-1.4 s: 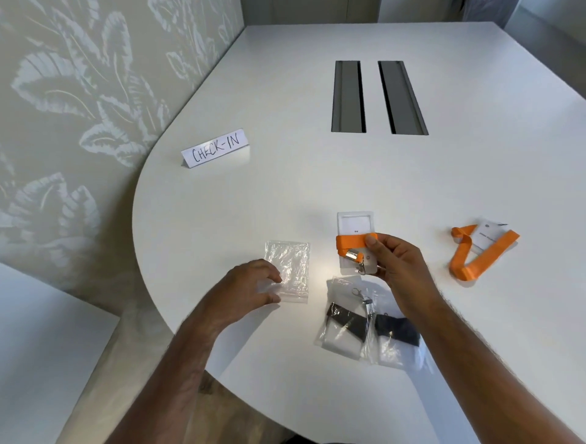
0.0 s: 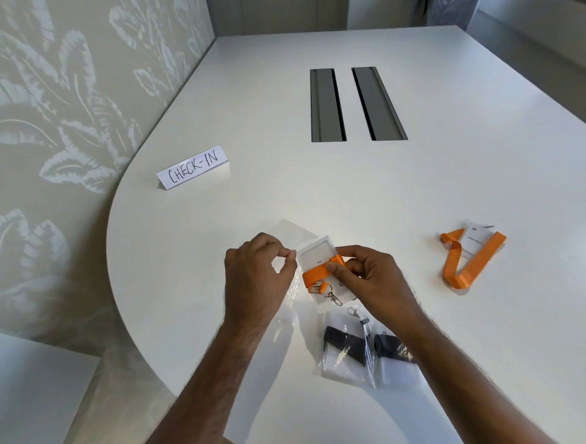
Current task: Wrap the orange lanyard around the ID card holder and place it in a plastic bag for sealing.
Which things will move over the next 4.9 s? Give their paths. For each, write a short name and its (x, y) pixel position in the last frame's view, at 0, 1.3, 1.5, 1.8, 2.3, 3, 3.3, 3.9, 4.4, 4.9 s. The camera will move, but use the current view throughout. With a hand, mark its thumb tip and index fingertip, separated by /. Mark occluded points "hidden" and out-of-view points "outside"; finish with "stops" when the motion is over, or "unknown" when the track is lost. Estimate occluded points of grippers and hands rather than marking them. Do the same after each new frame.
ID card holder with orange lanyard: (325, 270) (331, 242) (329, 238) (337, 231) (339, 225) (330, 226) (334, 223) (327, 238) (324, 238) (333, 249)
clear plastic zip bag: (291, 245) (313, 214) (311, 209) (317, 212) (321, 208) (314, 215) (320, 207) (316, 222) (321, 233) (330, 246)
left hand: (291, 256)/(283, 258) (325, 263)/(317, 259) (323, 255)/(317, 254) (328, 256)/(318, 256) (330, 258)/(324, 257) (337, 265)/(332, 253) (304, 226)/(268, 205) (339, 258)/(326, 224) (349, 261)/(339, 242) (357, 272)/(334, 245)
right hand: (330, 263)/(329, 255) (343, 252)/(346, 245) (340, 251)/(345, 245) (352, 242)/(355, 237) (356, 238)/(359, 238) (353, 239)/(361, 237) (356, 237)/(364, 235) (349, 251)/(357, 246) (352, 244)/(374, 236) (366, 242)/(369, 241)

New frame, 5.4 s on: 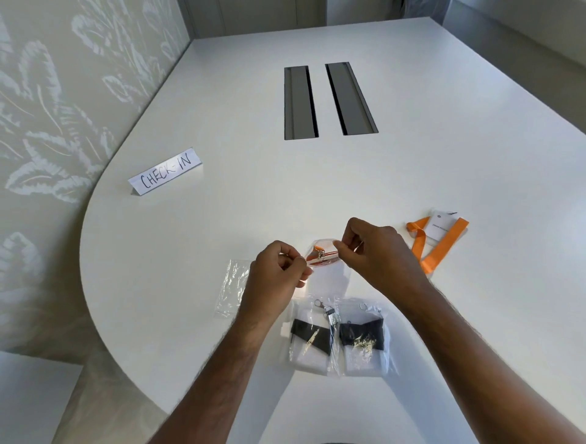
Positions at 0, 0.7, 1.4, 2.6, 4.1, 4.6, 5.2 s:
ID card holder with orange lanyard: (323, 255) (409, 266) (462, 290) (451, 286) (424, 316) (350, 343) (341, 343)
clear plastic zip bag: (323, 255) (408, 263) (460, 286) (449, 282) (423, 312) (349, 340) (340, 342)
left hand: (298, 261)/(298, 257) (344, 244)/(348, 249) (403, 264)/(389, 258) (387, 260)/(386, 255) (349, 271)/(340, 271) (306, 300)/(296, 292) (307, 299)/(292, 286)
right hand: (335, 242)/(347, 247) (391, 254)/(396, 248) (415, 258)/(415, 258) (417, 252)/(413, 252) (392, 273)/(390, 274) (346, 305)/(347, 298) (342, 319)/(334, 291)

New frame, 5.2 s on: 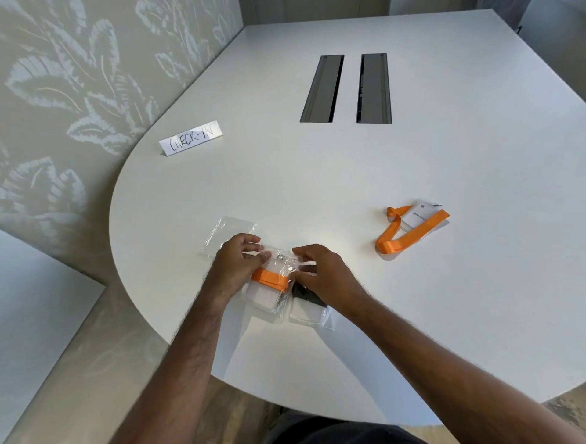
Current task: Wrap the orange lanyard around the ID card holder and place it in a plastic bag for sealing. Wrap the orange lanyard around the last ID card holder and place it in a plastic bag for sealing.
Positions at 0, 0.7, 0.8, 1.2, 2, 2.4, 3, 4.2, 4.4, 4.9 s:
ID card holder with orange lanyard: (270, 279) (295, 269) stops
clear plastic zip bag: (270, 278) (293, 275) stops
ID card holder with orange lanyard: (421, 219) (421, 219) (421, 219) (421, 219) (425, 222) (418, 205) (414, 198) (331, 127) (329, 124) (373, 136)
left hand: (269, 252)/(260, 241) (332, 231)/(324, 219) (357, 232)/(350, 220) (410, 215)/(412, 212) (432, 224)/(402, 215) (421, 201)/(409, 207) (411, 199)/(410, 194) (320, 139)/(316, 138) (318, 135)/(313, 135) (366, 140)/(355, 138)
right hand: (294, 274)/(295, 251) (354, 248)/(356, 230) (374, 246)/(378, 226) (399, 255)/(412, 227) (405, 268)/(417, 237) (445, 242)/(446, 232) (437, 201)/(426, 202) (461, 175)/(447, 205) (433, 192)/(433, 217) (405, 201)/(411, 177)

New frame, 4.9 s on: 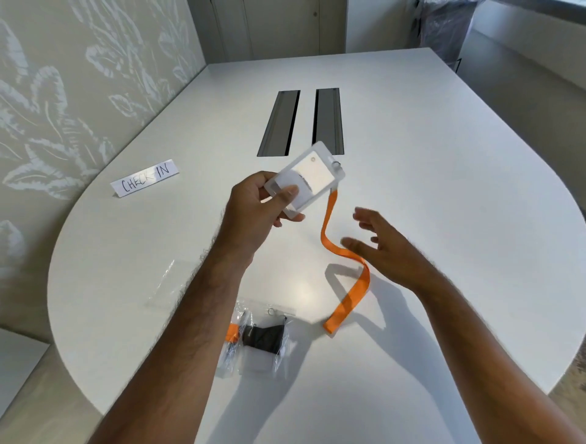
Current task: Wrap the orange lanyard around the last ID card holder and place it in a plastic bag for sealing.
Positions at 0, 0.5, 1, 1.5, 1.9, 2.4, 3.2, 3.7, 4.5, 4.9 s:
ID card holder with orange lanyard: (306, 179) (331, 199) (328, 210) (338, 239) (349, 255) (328, 206) (320, 219) (339, 246) (327, 217) (318, 203)
left hand: (295, 186)/(288, 182) (321, 205)/(310, 195) (316, 215)/(308, 209) (328, 233)/(326, 226) (329, 248)/(333, 241) (308, 208)/(305, 203) (303, 222)/(299, 217) (320, 239)/(321, 234) (308, 217)/(306, 216) (302, 203)/(298, 203)
right hand: (344, 239)/(352, 213) (339, 225)/(334, 222) (324, 236)/(315, 247) (351, 189)/(333, 194) (358, 208)/(340, 204) (350, 234)/(325, 234) (349, 199)/(337, 208) (344, 190)/(348, 211) (333, 233)/(321, 222) (330, 237)/(325, 234)

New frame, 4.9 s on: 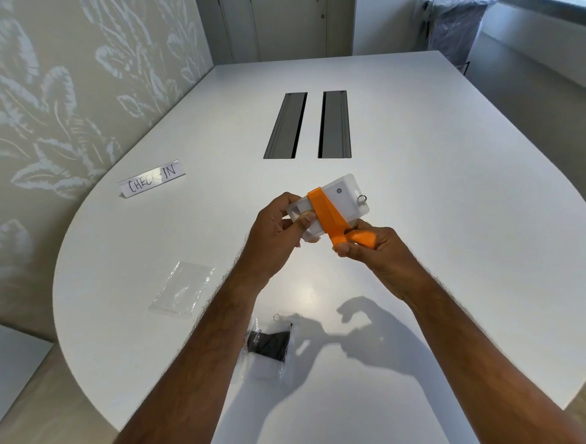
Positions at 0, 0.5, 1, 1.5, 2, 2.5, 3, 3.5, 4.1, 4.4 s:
ID card holder with orange lanyard: (328, 209) (320, 205) (332, 227) (330, 235) (329, 248) (314, 266) (299, 280) (286, 283) (270, 278) (264, 276)
left hand: (311, 209)/(307, 208) (306, 209)/(299, 202) (325, 226)/(321, 224) (321, 234)/(316, 226) (314, 246)/(312, 243) (237, 275)/(237, 268) (150, 318)/(169, 294) (168, 310)/(169, 304) (163, 307)/(161, 314) (172, 301)/(163, 309)
right hand: (339, 244)/(334, 240) (343, 228)/(335, 242) (346, 204)/(334, 219) (333, 227)/(333, 224) (328, 242)/(329, 238) (313, 258)/(316, 255) (298, 272)/(301, 267) (283, 276)/(288, 271) (267, 270)/(274, 263) (263, 267)/(271, 261)

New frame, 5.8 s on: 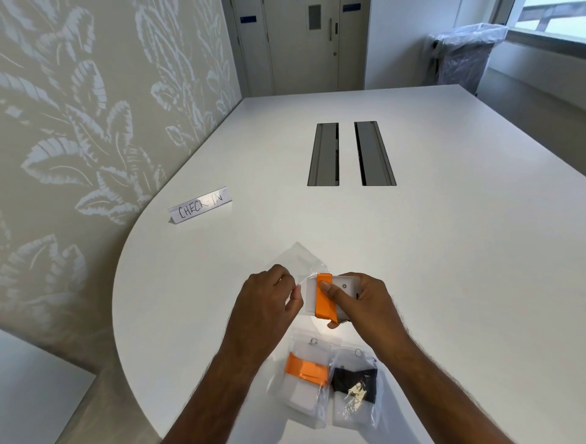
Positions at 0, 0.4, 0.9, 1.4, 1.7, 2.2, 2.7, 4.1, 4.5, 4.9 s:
ID card holder with orange lanyard: (330, 297) (336, 281) (339, 277) (333, 275) (337, 269) (334, 262) (328, 260) (350, 312) (358, 317) (364, 327)
clear plastic zip bag: (298, 265) (301, 262) (299, 263) (308, 261) (317, 252) (322, 254) (329, 259) (354, 310) (361, 315) (368, 326)
left hand: (294, 292)/(288, 290) (317, 300)/(311, 293) (330, 301)/(321, 290) (335, 302)/(331, 292) (338, 297)/(332, 290) (341, 302)/(336, 296) (346, 303)/(341, 289) (335, 280)/(343, 273) (338, 296)/(326, 287) (333, 315)/(332, 307)
right hand: (325, 281)/(332, 284) (341, 272)/(342, 269) (341, 271)/(343, 266) (336, 275)/(334, 277) (342, 274)/(339, 274) (350, 270)/(337, 267) (347, 280)/(342, 266) (367, 278)/(367, 259) (364, 285)/(357, 262) (367, 291)/(358, 269)

